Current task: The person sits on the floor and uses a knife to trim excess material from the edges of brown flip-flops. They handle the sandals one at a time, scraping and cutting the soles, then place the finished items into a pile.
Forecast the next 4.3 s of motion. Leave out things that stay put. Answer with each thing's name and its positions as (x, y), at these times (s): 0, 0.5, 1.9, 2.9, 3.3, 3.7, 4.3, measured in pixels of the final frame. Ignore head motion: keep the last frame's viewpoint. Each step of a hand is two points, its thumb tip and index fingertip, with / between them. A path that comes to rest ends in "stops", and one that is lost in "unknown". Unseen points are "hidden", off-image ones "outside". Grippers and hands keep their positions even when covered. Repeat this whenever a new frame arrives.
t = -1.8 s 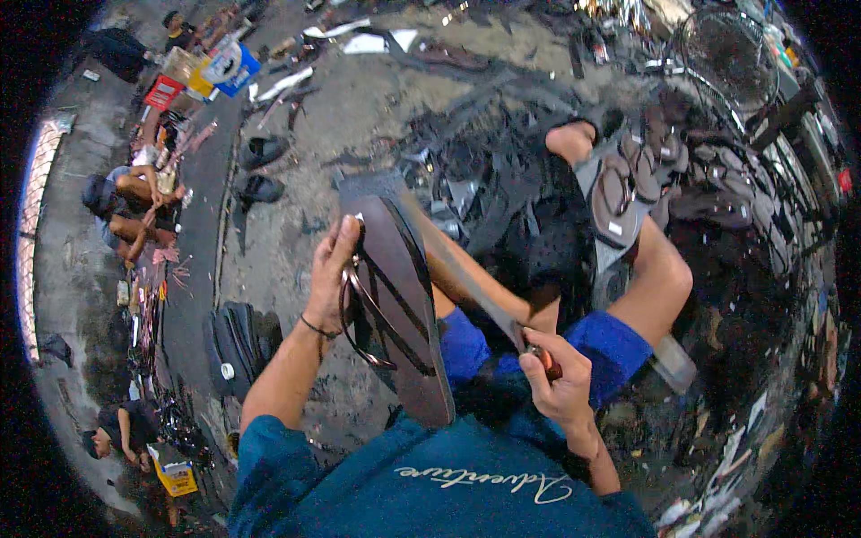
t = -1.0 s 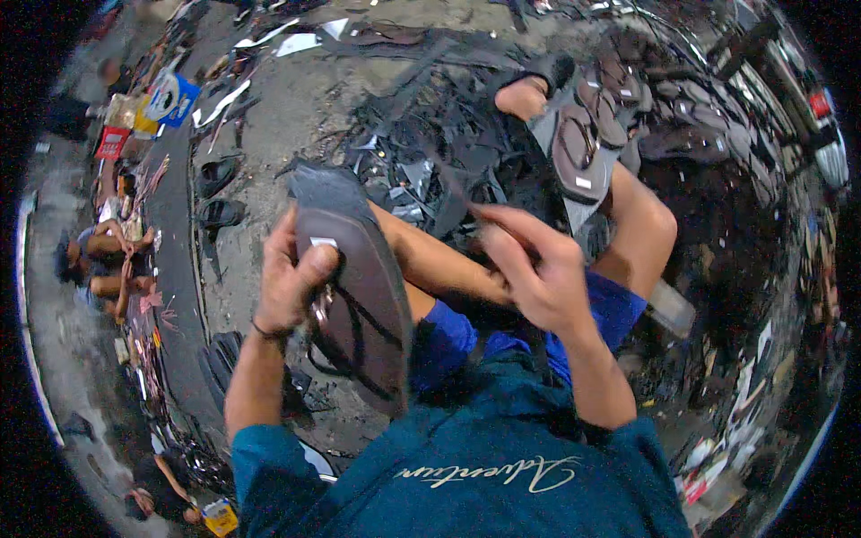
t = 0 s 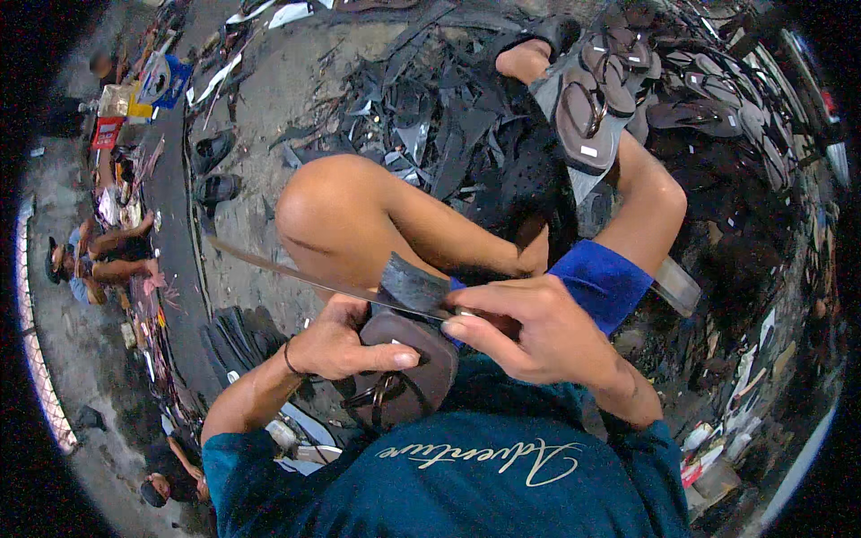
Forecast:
long knife with orange handle: (377, 297) (548, 158) (423, 249) (402, 139) (436, 263) (411, 280) (363, 165)
brown flip-flop: (401, 366) (373, 163) (379, 240) (413, 281) (341, 308) (358, 330) (380, 240)
left hand: (413, 360)/(421, 331) (427, 212)/(420, 186) (371, 274)/(393, 260) (418, 350)/(407, 302) (298, 241)/(321, 228) (350, 286)/(363, 262) (424, 270)/(392, 205)
right hand: (460, 330)/(453, 307) (521, 239)/(517, 225) (467, 303)/(471, 282) (406, 221)/(435, 224) (491, 313)/(494, 285) (500, 317)/(495, 287) (493, 251)/(474, 199)

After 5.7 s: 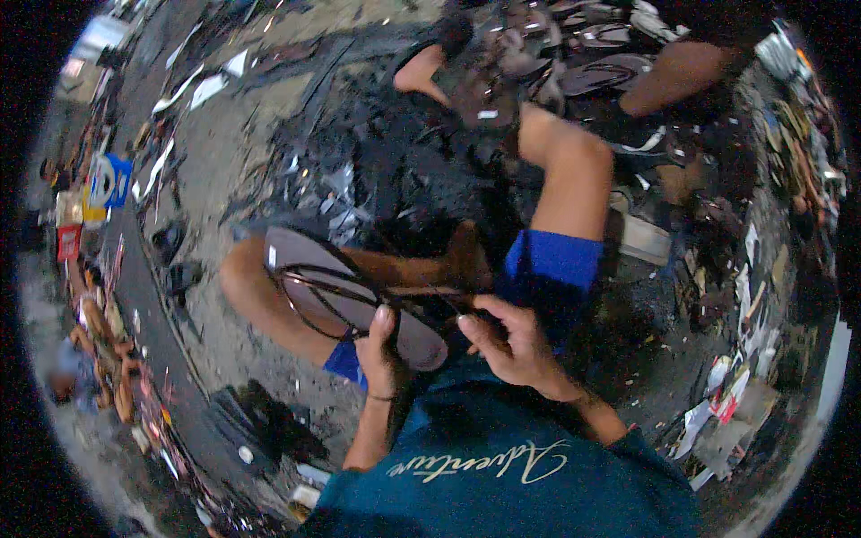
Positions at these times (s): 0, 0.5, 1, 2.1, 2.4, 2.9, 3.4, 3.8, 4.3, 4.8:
long knife with orange handle: (424, 292) (666, 305) (618, 277) (562, 231) (500, 232) (459, 179) (420, 131) (392, 99) (370, 187) (420, 345)
brown flip-flop: (352, 299) (577, 258) hidden hidden hidden hidden hidden hidden hidden hidden
brown flip-flop: (484, 91) (484, 91) (477, 79) (455, 169) (432, 200) (452, 211) (431, 202) (346, 273) (371, 325) (346, 384)
brown flip-flop: (509, 56) (509, 56) (509, 56) (489, 100) (471, 115) (489, 130) (479, 134) (496, 137) stops
gray sheet with attached brown flip-flops: (525, 20) (525, 20) (525, 20) (512, 51) (501, 62) (508, 67) stops
left hand: (375, 304)/(389, 296) (423, 132)/(429, 140) (470, 91)/(479, 100) (466, 200)/(471, 195) (432, 238)/(442, 235) (462, 255)/(477, 250) (433, 255)/(446, 247) (377, 396)/(346, 337) (347, 282)/(328, 243) (316, 349)/(320, 323)
right hand: (457, 328)/(465, 316) (620, 329)/(619, 322) (595, 303)/(591, 287) (541, 289)/(546, 275) (502, 301)/(512, 292) (491, 222)/(493, 220) (455, 141)/(458, 145) (382, 116)/(380, 145) (384, 254)/(386, 219) (508, 365)/(500, 338)

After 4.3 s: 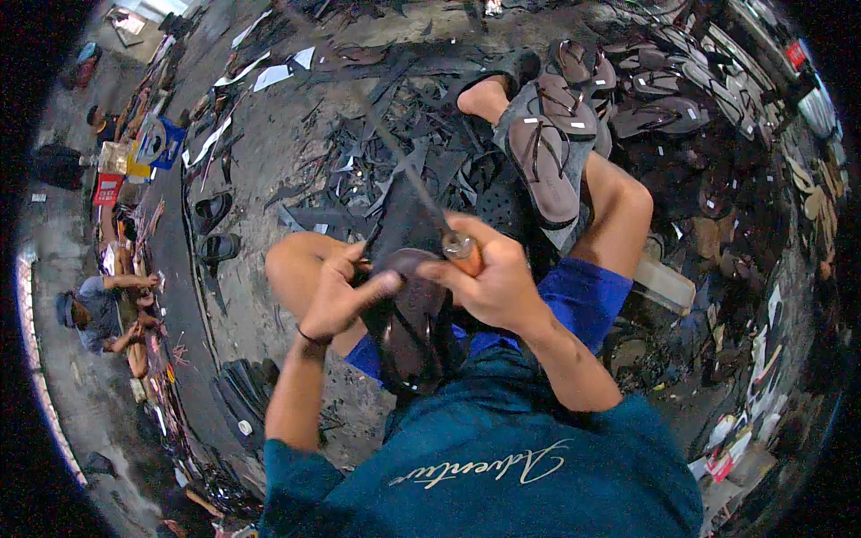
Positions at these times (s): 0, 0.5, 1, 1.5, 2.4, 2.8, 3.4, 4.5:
long knife with orange handle: (428, 199) (444, 352) (423, 330) (383, 316) (458, 274) (424, 236) (467, 295) (446, 333)
brown flip-flop: (409, 320) (375, 374) (384, 378) (394, 382) (366, 252) (386, 292) (367, 254) (368, 286)
left hand: (390, 281)/(378, 243) (349, 335)/(356, 313) (367, 354)/(371, 334) (381, 345)/(388, 334) (363, 248)/(378, 230) (401, 302)/(418, 286) (354, 252)/(381, 236) (367, 299)/(386, 280)
right hand: (430, 261)/(437, 231) (521, 385)/(519, 359) (516, 350)/(503, 319) (466, 329)/(456, 300) (504, 333)/(514, 309) (449, 274)/(455, 264) (527, 350)/(532, 319) (499, 374)/(501, 349)

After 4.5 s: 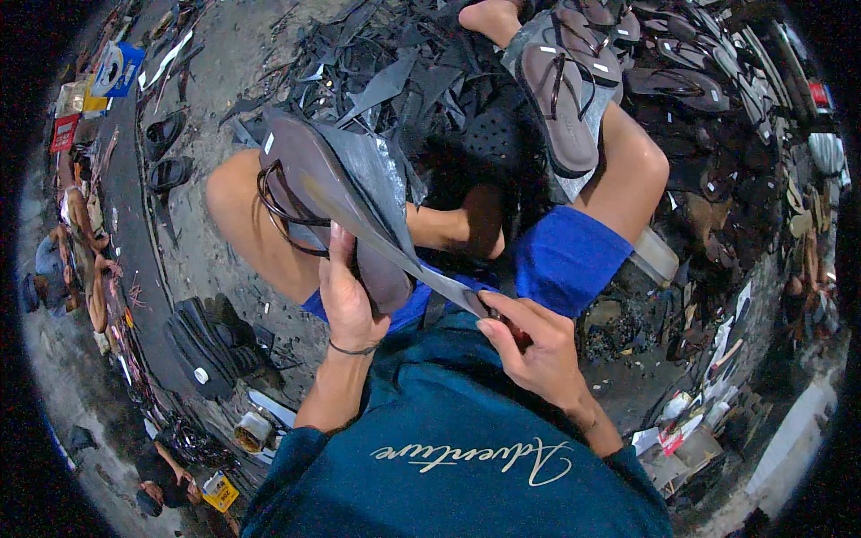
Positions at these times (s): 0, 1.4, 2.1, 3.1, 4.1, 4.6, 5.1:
long knife with orange handle: (424, 274) (505, 144) (513, 149) (482, 180) (384, 236) (368, 293) (551, 80)
brown flip-flop: (330, 213) (359, 181) (378, 193) (335, 217) (291, 300) (358, 349) (289, 84)
left hand: (328, 229)/(352, 204) (371, 188)/(392, 185) (376, 187)/(410, 187) (244, 165)/(260, 148) (265, 247)/(271, 196) (374, 346)/(380, 290) (233, 175)/(205, 134)
right hand: (485, 328)/(488, 299) (458, 257)/(469, 230) (463, 244)/(469, 206) (451, 295)/(454, 260) (475, 308)/(472, 269) (497, 323)/(480, 285) (562, 156)/(541, 129)

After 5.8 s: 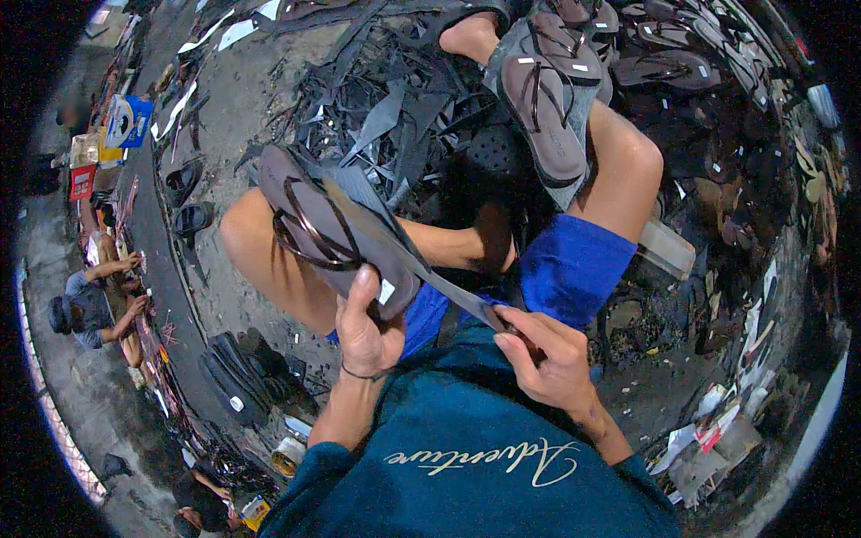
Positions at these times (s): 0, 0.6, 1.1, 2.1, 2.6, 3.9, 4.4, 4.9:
long knife with orange handle: (437, 281) (390, 279) (313, 188) (433, 391) (421, 344) (513, 119) (515, 124) (481, 132)
brown flip-flop: (336, 234) (333, 258) (336, 258) (371, 339) (384, 344) (442, 277) (439, 282) (428, 287)
left hand: (356, 269)/(372, 246) (337, 302)/(368, 285) (334, 299)/(362, 282) (268, 242)/(325, 252) (278, 253)/(323, 251) (428, 235)/(397, 199) (397, 242)/(387, 214) (367, 230)/(375, 215)
right hand: (501, 339)/(503, 310) (461, 331)/(460, 303) (375, 228)/(362, 204) (525, 406)/(518, 376) (487, 380)/(485, 345) (461, 220)/(461, 195) (459, 221)/(459, 191) (437, 225)/(438, 204)

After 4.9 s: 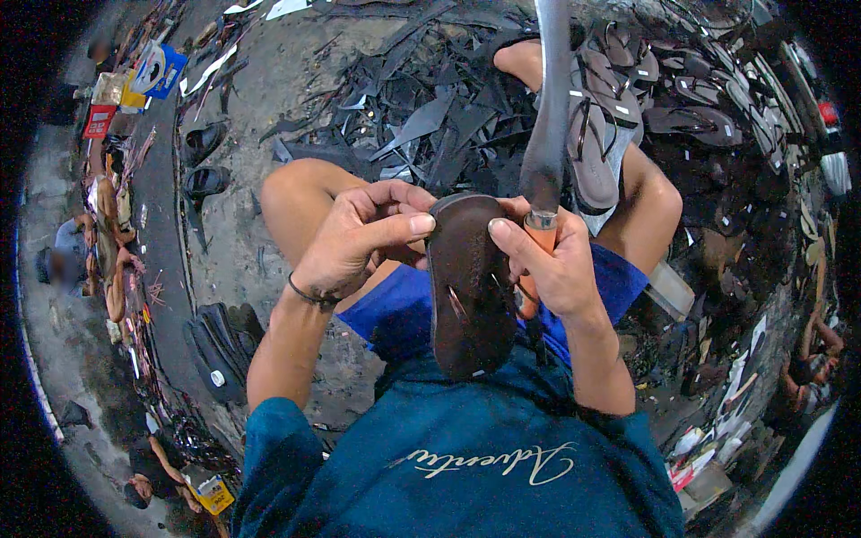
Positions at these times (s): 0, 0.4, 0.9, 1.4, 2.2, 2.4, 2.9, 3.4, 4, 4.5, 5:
long knife with orange handle: (546, 151) (517, 151) (502, 160) (508, 163) (514, 162) (519, 161) (550, 189) (675, 359) (547, 222) (521, 178) (488, 128)
brown flip-flop: (471, 285) (462, 287) (452, 291) (456, 292) (463, 287) (467, 284) (520, 288) (601, 337) (655, 370) stops
brown flip-flop: (591, 151) (591, 151) (591, 151) (591, 151) (591, 151) (591, 151) (591, 151) (586, 146) (516, 191) (521, 190) (391, 159)
gray sheet with attached brown flip-flops: (609, 89) (609, 89) (609, 89) (609, 89) (609, 89) (609, 89) (609, 89) (612, 89) (579, 107) (585, 115) (580, 121)
left hand: (425, 218)/(431, 206) (404, 208)/(417, 204) (406, 198)/(419, 215) (398, 219)/(416, 219) (393, 220)/(407, 223) (399, 231)/(403, 218) (443, 218)/(445, 193) (585, 155)/(590, 161) (510, 208)/(516, 216) (518, 217)/(527, 223) (418, 219)/(419, 194)
right hand: (491, 227)/(491, 209) (472, 224)/(473, 216) (461, 232)/(464, 227) (469, 234)/(467, 229) (475, 224)/(473, 223) (478, 224)/(477, 225) (517, 265)/(517, 257) (675, 364)/(669, 362) (541, 256)/(557, 242) (544, 193)/(544, 189) (471, 170)/(459, 186)

